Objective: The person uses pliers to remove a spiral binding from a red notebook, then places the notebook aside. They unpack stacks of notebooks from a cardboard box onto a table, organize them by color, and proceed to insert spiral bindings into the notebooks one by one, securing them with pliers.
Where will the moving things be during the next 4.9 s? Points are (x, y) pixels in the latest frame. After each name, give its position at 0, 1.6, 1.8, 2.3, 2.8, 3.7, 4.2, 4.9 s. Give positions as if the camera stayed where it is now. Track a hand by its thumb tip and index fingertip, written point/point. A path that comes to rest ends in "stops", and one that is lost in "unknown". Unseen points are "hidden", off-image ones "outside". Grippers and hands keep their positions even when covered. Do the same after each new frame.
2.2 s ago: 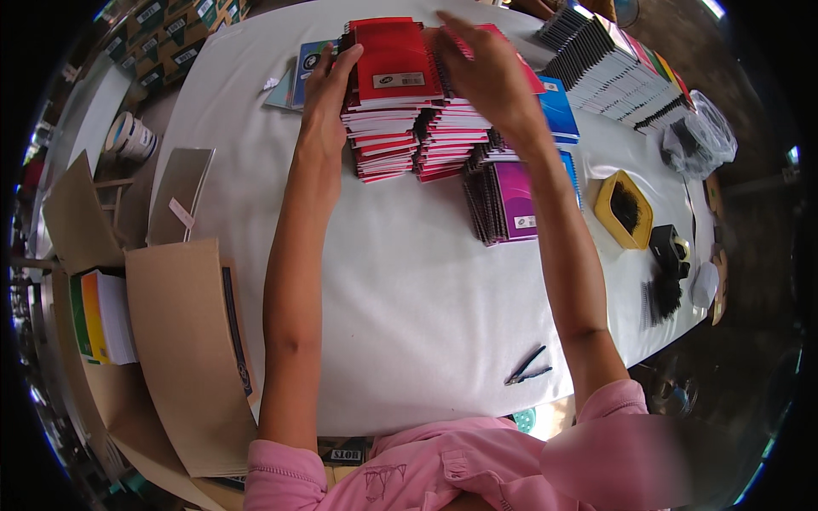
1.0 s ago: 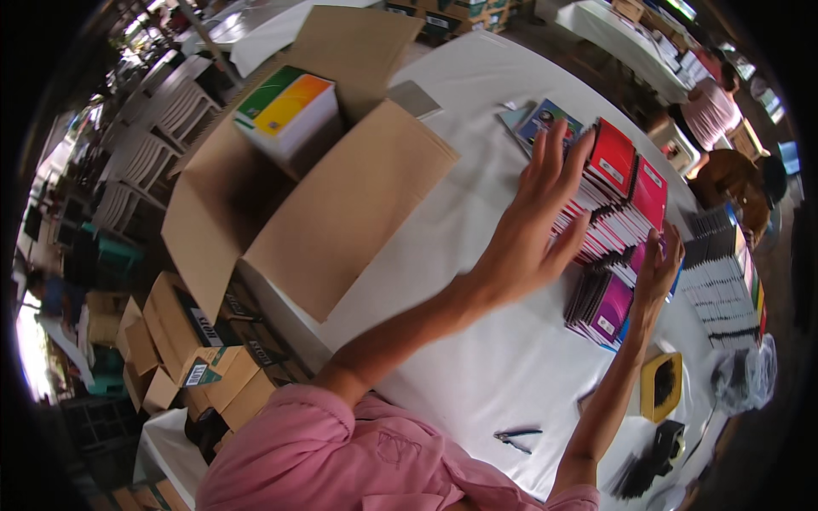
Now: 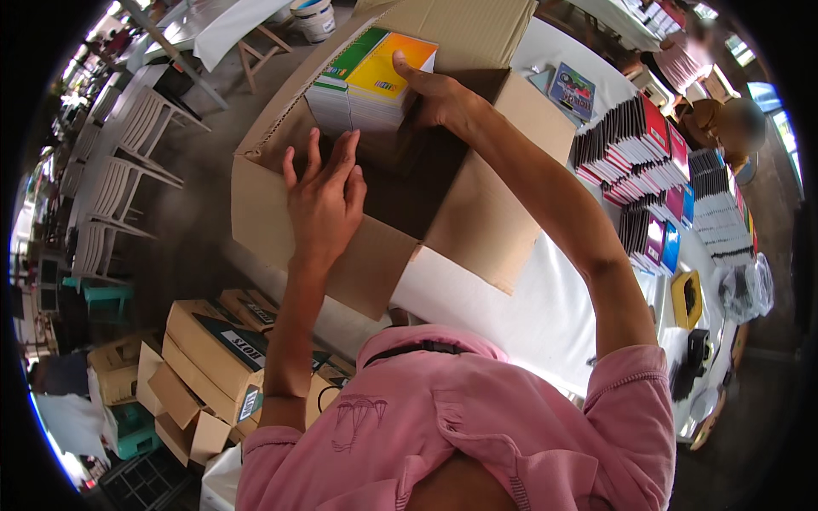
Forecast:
open cardboard box: (390, 172) (398, 164) (399, 164) (400, 163) (401, 159) (402, 152) (412, 150) (389, 125)
stack of yellow-orange notebooks: (390, 77) (393, 77) (391, 77) (385, 77) (382, 73) (381, 74) (395, 73) (637, 292)
right hand: (387, 55)/(391, 73) (381, 66)/(399, 78) (381, 68)/(397, 78) (378, 55)/(393, 77) (438, 51)/(413, 87) (415, 42)/(392, 72) (403, 46)/(397, 53) (649, 294)/(640, 288)

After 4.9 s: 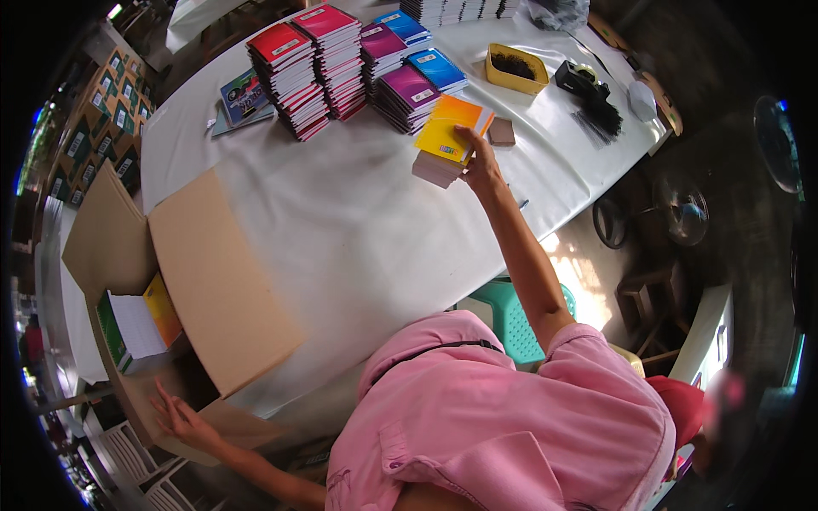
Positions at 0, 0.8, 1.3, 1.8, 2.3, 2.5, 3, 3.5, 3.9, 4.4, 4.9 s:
open cardboard box: (179, 313) (180, 325) (182, 362) (167, 382) stops
stack of yellow-orange notebooks: (162, 310) (162, 310) (162, 310) (178, 295) (167, 300) (168, 300) (169, 302) (173, 301) (164, 310) (168, 302) (157, 318)
left hand: (172, 403)/(158, 385) (179, 401)/(159, 388) (171, 399)/(140, 397) (174, 403)/(142, 390) stops
right hand: (455, 128)/(452, 130) (484, 140)/(482, 148) (125, 315)/(135, 286) (157, 291)/(176, 287) (153, 290)/(163, 291) (153, 292)/(164, 290) (160, 302)/(170, 289) (161, 301)/(176, 283) (153, 314)/(170, 289) (161, 300)/(172, 285) (145, 317)/(162, 291)

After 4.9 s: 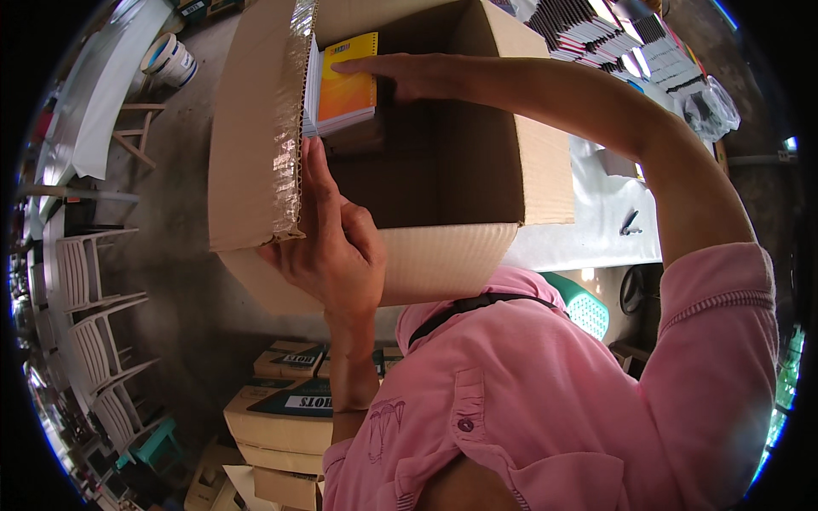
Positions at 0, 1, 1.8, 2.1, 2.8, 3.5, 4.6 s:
open cardboard box: (391, 147) (404, 121) (365, 114) (338, 114) (395, 126) (326, 125) (337, 119)
stack of yellow-orange notebooks: (348, 83) (371, 56) (607, 140) (593, 150) (635, 161) stops
left hand: (332, 209)/(316, 138) (321, 209)/(300, 144) (255, 215)/(236, 168) (243, 224)/(224, 181) (276, 226)/(253, 169) (371, 195)/(344, 174) (380, 191)/(358, 170)
right hand: (339, 68)/(341, 70) (360, 31)/(367, 43) (612, 137)/(589, 127) (596, 151)/(576, 146) (634, 50)/(577, 14) (358, 101)/(368, 108) (359, 107)/(367, 111)

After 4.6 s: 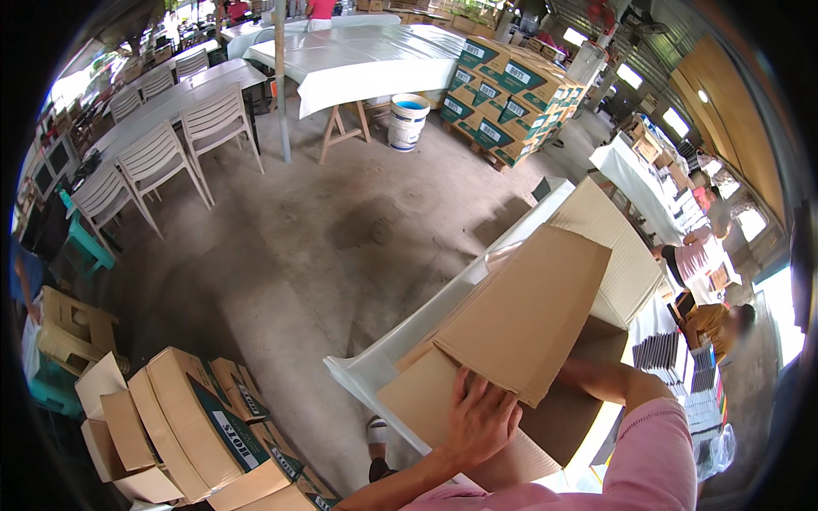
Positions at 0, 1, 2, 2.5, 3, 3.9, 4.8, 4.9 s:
open cardboard box: (534, 351) (552, 366) (526, 364) (546, 388) (550, 378) (555, 381) stops
stack of yellow-orange notebooks: hidden (666, 434) (635, 461) stops
stack of green notebooks: (537, 296) (537, 296) (537, 296) (513, 277) (495, 275) (522, 282) (526, 287) (530, 289)
left hand: (514, 404)/(518, 385) (468, 375)/(494, 337) (457, 364)/(481, 331) (479, 385)/(507, 347) (491, 390)/(516, 348) (494, 393)/(522, 352) stops
right hand: (510, 333)/(506, 337) (677, 430)/(669, 411) (646, 436)/(653, 405) (529, 263)/(507, 270) (507, 240)/(509, 263) (535, 269)/(521, 275) (528, 272)/(517, 273) (536, 270)/(516, 275)

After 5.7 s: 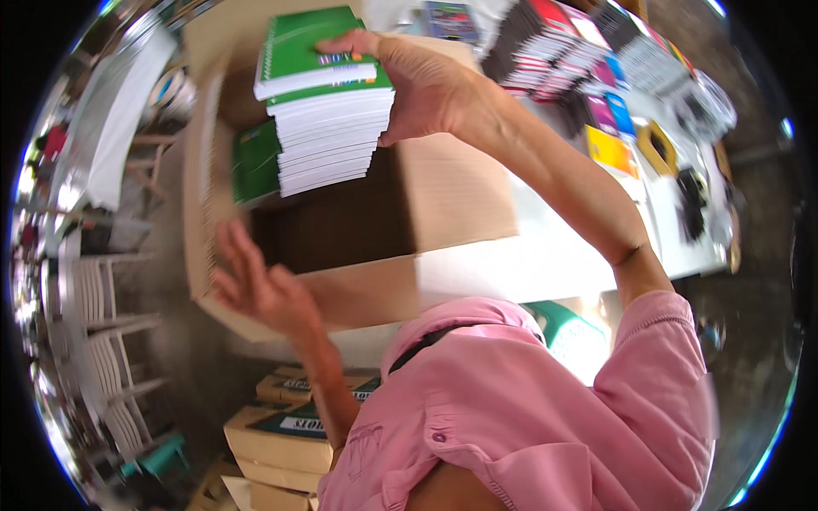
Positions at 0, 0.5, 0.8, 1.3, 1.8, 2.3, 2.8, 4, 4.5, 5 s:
open cardboard box: (339, 185) (314, 153) (286, 158) (270, 163) (284, 162) (295, 159) (286, 158) (278, 166) (326, 183) (347, 177)
stack of green notebooks: (325, 92) (676, 145) (681, 186) (642, 167) (638, 168) (640, 169) (640, 176) (648, 207) (542, 216) (501, 162)
left hand: (263, 268)/(237, 220) (223, 274)/(205, 234) (211, 272)/(194, 240) (207, 279)/(193, 244) (219, 280)/(201, 240) (219, 272)/(207, 236) (212, 275)/(200, 238) (206, 282)/(192, 251) (241, 280)/(203, 238) (253, 278)/(215, 234)
right hand: (323, 47)/(314, 73) (684, 151)/(683, 131) (691, 186)/(681, 183) (649, 163)/(637, 165) (649, 167)/(618, 174) (649, 170)/(632, 175) (658, 182)/(642, 182) (670, 222)/(661, 212) (580, 218)/(560, 211) (484, 173)/(469, 177)

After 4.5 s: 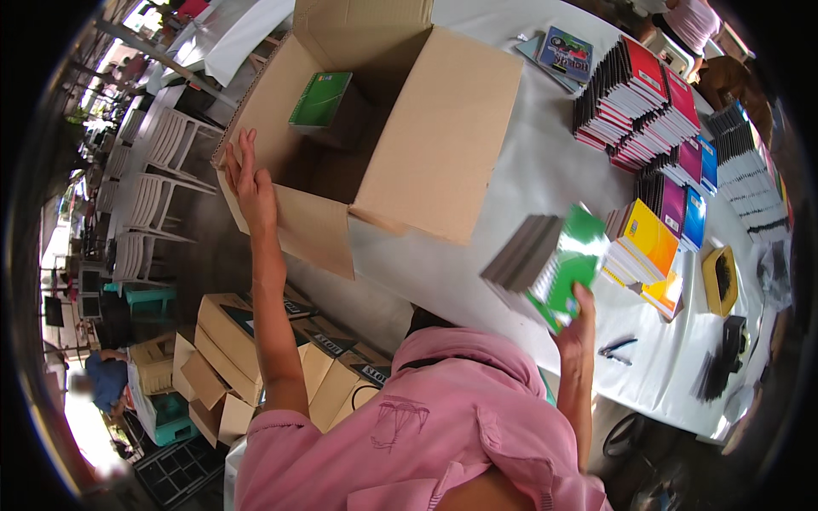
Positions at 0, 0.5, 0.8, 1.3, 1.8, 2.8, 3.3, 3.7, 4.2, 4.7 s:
open cardboard box: (358, 134) (369, 134) (376, 133) (368, 127) (331, 138) (318, 133) stops
stack of green notebooks: (550, 268) (544, 199) (536, 202) (533, 199) (460, 182) hidden hidden hidden hidden hidden
right hand: (580, 287)/(568, 271) (517, 199)/(506, 199) (515, 201)/(503, 211) (535, 201)/(559, 212) (324, 78)/(338, 83) (323, 110)/(322, 98) (315, 104)/(323, 104) (313, 96)/(325, 103) (309, 93)/(329, 100) (316, 94)/(333, 100)

